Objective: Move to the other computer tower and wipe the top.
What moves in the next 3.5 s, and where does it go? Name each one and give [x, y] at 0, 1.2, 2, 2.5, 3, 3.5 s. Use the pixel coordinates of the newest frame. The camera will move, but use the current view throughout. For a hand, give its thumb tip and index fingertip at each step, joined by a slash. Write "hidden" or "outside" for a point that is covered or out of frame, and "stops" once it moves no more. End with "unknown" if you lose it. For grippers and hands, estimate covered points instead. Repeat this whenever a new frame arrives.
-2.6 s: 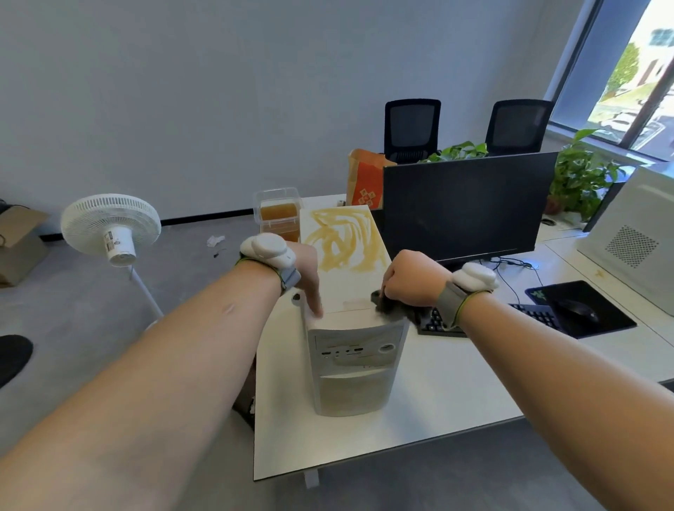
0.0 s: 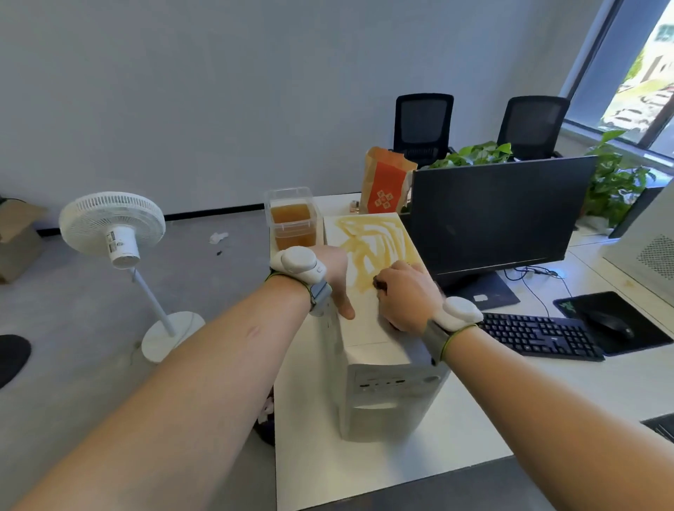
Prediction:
dark cleaning cloth: [380, 284] [361, 288] [345, 281] [339, 281] [347, 281] [362, 300]
left hand: [350, 315]/[324, 286] [353, 313]/[326, 287] [336, 306]/[321, 295] [339, 314]/[320, 299] [348, 311]/[308, 293] [347, 312]/[326, 275]
right hand: [384, 288]/[377, 284] [372, 286]/[369, 290] [346, 291]/[338, 286] [343, 290]/[338, 285] [346, 259]/[347, 265] [366, 283]/[357, 291]

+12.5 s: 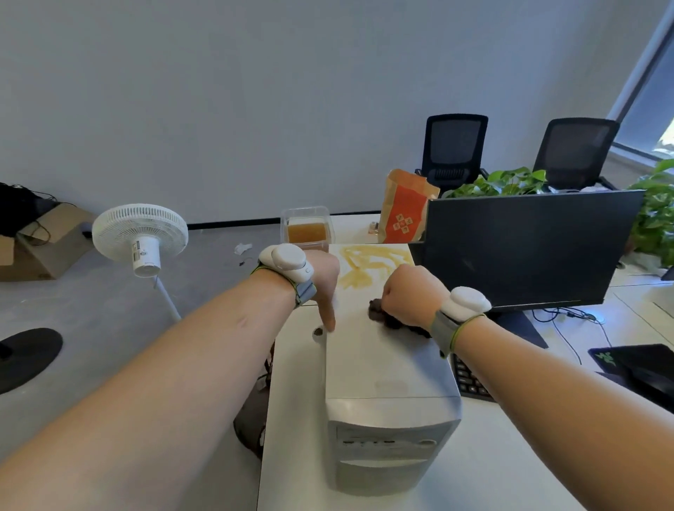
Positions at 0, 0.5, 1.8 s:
dark cleaning cloth: [390, 316] [374, 300] [362, 311]
left hand: [333, 328]/[315, 301] [341, 313]/[321, 275] [338, 313]/[315, 278]
right hand: [394, 298]/[394, 308] [369, 299]/[371, 283] [364, 298]/[357, 303]

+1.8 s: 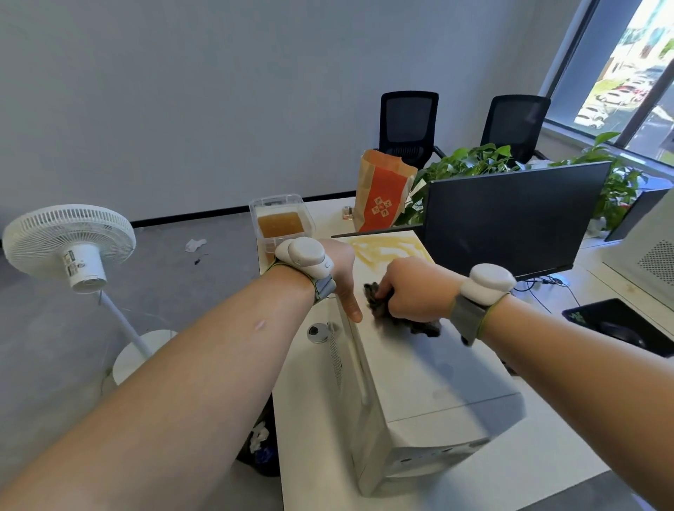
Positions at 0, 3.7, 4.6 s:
dark cleaning cloth: [393, 313] [422, 297] [401, 310]
left hand: [365, 319]/[334, 282] [356, 310]/[346, 284] [365, 293]/[336, 270]
right hand: [395, 299]/[383, 305] [429, 272]/[431, 280] [386, 282]/[405, 287]

